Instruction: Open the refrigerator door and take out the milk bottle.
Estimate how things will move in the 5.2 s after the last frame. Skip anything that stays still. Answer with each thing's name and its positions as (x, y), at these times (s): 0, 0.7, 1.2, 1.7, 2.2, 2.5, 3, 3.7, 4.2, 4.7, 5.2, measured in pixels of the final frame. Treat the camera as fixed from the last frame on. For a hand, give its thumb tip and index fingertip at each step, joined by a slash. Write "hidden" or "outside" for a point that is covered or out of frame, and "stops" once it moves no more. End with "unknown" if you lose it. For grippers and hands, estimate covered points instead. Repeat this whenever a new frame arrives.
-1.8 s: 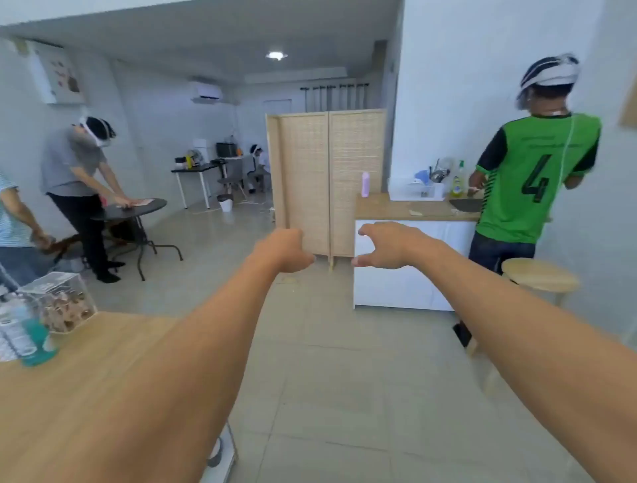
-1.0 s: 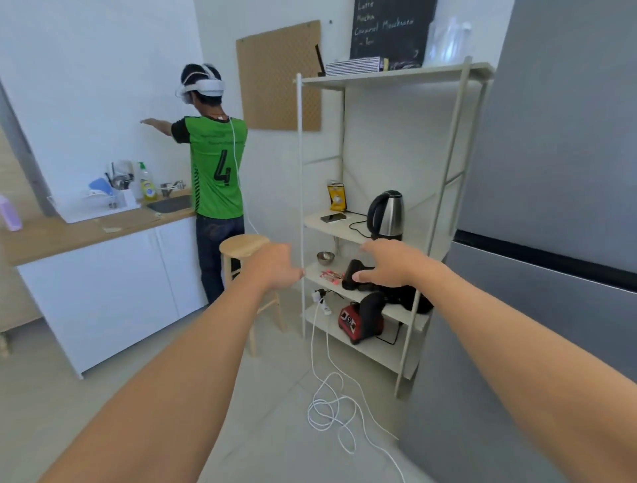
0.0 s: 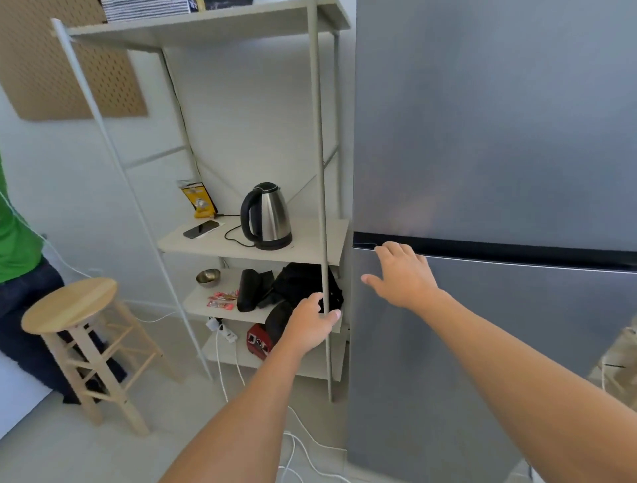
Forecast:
gray lower refrigerator door: (468, 373) (450, 365) (448, 365) (447, 364) (448, 381) (460, 425) (468, 481) outside outside outside outside
left hand: (338, 309)/(321, 291) (360, 298)/(355, 290) (364, 295)/(356, 282) (363, 295)/(356, 283) (365, 326)/(354, 308) (383, 394)/(367, 349) outside/(413, 440) outside outside/(440, 478) outside/(439, 480) outside
right hand: (364, 272)/(378, 246) (367, 263)/(382, 257) (368, 256)/(382, 251) (369, 256)/(382, 250) (375, 286)/(386, 274) (375, 320)/(402, 321) (431, 374)/(467, 367) (541, 466)/(595, 451) outside outside outside

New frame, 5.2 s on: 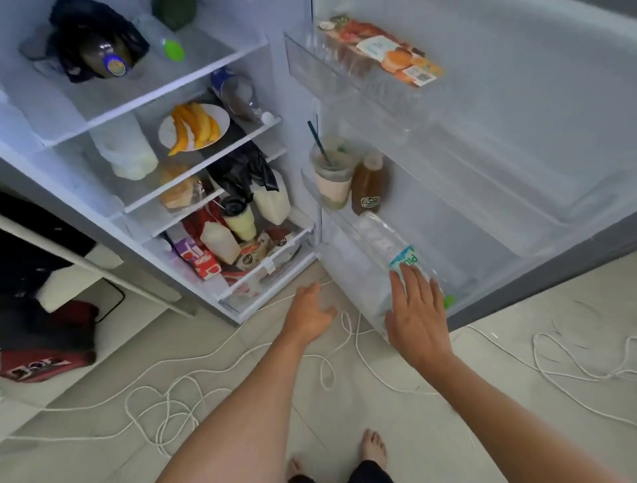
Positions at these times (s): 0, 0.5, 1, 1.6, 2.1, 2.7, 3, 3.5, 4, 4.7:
gray lower refrigerator door: (448, 159) (448, 159) (448, 159) (472, 193) (467, 185) (465, 179) (457, 187) (427, 211) (385, 228) (215, 226)
white plastic milk bottle: hidden (390, 278) (390, 278) (436, 257) (431, 261) (418, 266) (412, 272) (347, 330) (209, 415) outside
white bottle cap: hidden hidden hidden hidden hidden hidden hidden (323, 277) (219, 314) outside
left hand: (335, 306)/(321, 287) (356, 302)/(348, 284) (389, 295)/(382, 274) (429, 273)/(424, 276) (424, 274)/(413, 279) (399, 267)/(393, 274) (392, 269)/(386, 276) (332, 308)/(331, 317) (235, 354)/(235, 365) outside
right hand: (395, 322)/(399, 280) (403, 332)/(412, 312) (433, 292)/(490, 287) (455, 274)/(507, 259) (464, 276)/(504, 262) (460, 284)/(501, 270) (457, 299)/(495, 282) (439, 329)/(463, 320) (367, 366)/(392, 346) (166, 336)/(217, 277)

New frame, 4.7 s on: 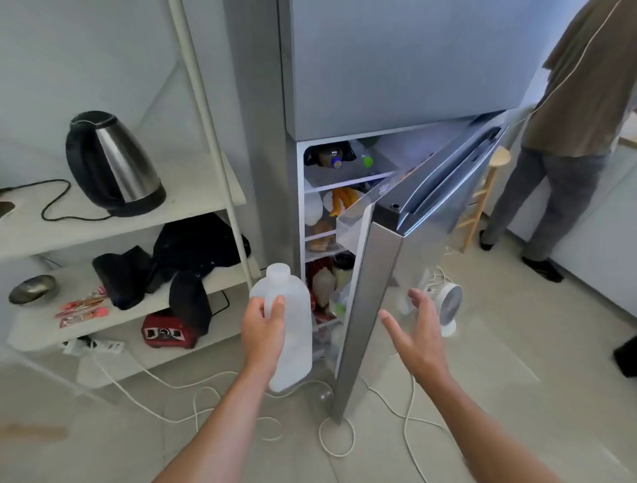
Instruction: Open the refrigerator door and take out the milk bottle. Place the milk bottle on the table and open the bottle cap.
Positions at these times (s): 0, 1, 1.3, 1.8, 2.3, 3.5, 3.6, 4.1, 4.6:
gray lower refrigerator door: (413, 264) (396, 247) (399, 261) (399, 261) (399, 261) hidden hidden hidden hidden
white plastic milk bottle: (284, 329) (284, 220) (279, 221) (199, 229) outside hidden hidden hidden hidden
white bottle cap: (278, 271) (268, 144) (260, 140) (161, 119) outside hidden hidden hidden hidden
left hand: (278, 298)/(273, 317) (267, 173)/(263, 197) (259, 170)/(255, 197) (158, 162)/(150, 197) outside unknown
right hand: (381, 312)/(406, 292) (324, 213)/(329, 155) (313, 219)/(313, 152) (220, 241)/(215, 179) (16, 332)/outside unknown

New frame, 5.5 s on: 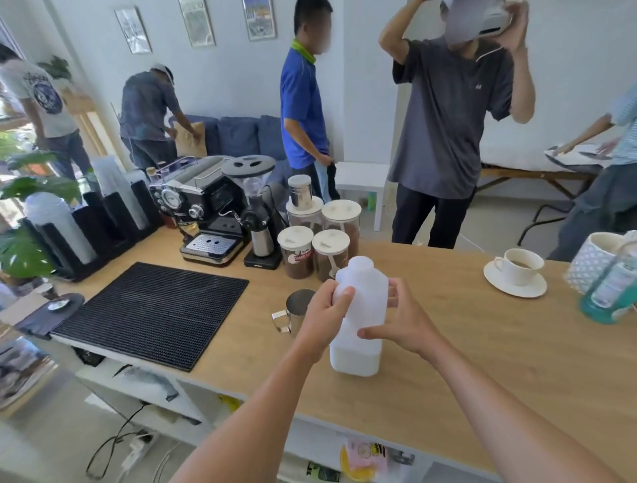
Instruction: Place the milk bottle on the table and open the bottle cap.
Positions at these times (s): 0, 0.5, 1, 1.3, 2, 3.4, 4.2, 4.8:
white bottle cap: (360, 264) (367, 268) (364, 263) (364, 263) (364, 264) (420, 349) (427, 358) (410, 354)
left hand: (351, 290)/(343, 305) (354, 290)/(343, 305) (355, 292)/(343, 306) (354, 291)/(345, 304) (354, 289)/(351, 301) (354, 293)/(349, 307) (354, 295)/(347, 311) (319, 284)/(324, 293)
right hand: (357, 335)/(379, 286) (359, 332)/(382, 288) (349, 254)/(370, 257) (345, 266)/(376, 270) (354, 274)/(348, 265) (415, 359)/(428, 355) (418, 367)/(428, 359) (389, 314)/(385, 321)

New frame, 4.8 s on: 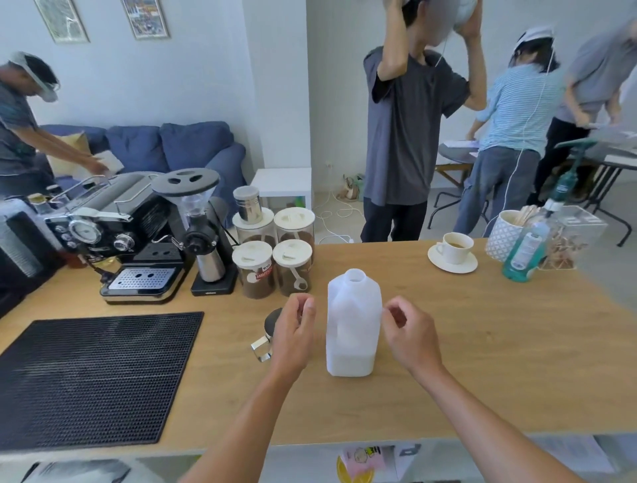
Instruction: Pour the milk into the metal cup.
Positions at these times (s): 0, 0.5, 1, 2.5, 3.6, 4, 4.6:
white plastic milk bottle: (353, 325) (348, 326) (345, 325) (346, 286) (354, 277) (359, 273) (362, 271)
metal cup with handle: (274, 329) (274, 329) (283, 338) (258, 293) (263, 298) (267, 298) (269, 300)
left hand: (311, 300)/(317, 309) (248, 337)/(245, 332) (263, 347)/(264, 359) (237, 290)/(237, 319) (242, 293)/(242, 320) (245, 291)/(247, 319) (249, 294)/(249, 322)
right hand: (386, 315)/(385, 323) (330, 327)/(330, 323) (331, 310)/(352, 326) (300, 283)/(320, 262) (304, 284)/(321, 261) (307, 285)/(325, 259) (310, 286)/(329, 260)

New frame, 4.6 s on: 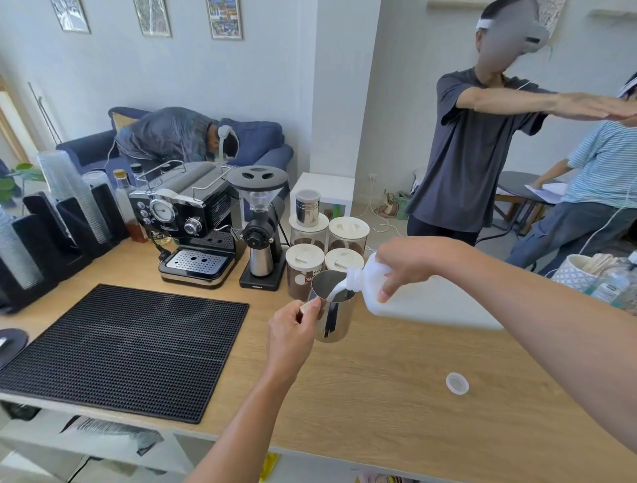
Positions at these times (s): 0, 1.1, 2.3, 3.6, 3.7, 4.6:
white plastic milk bottle: (432, 295) (431, 292) (436, 289) (436, 284) stops

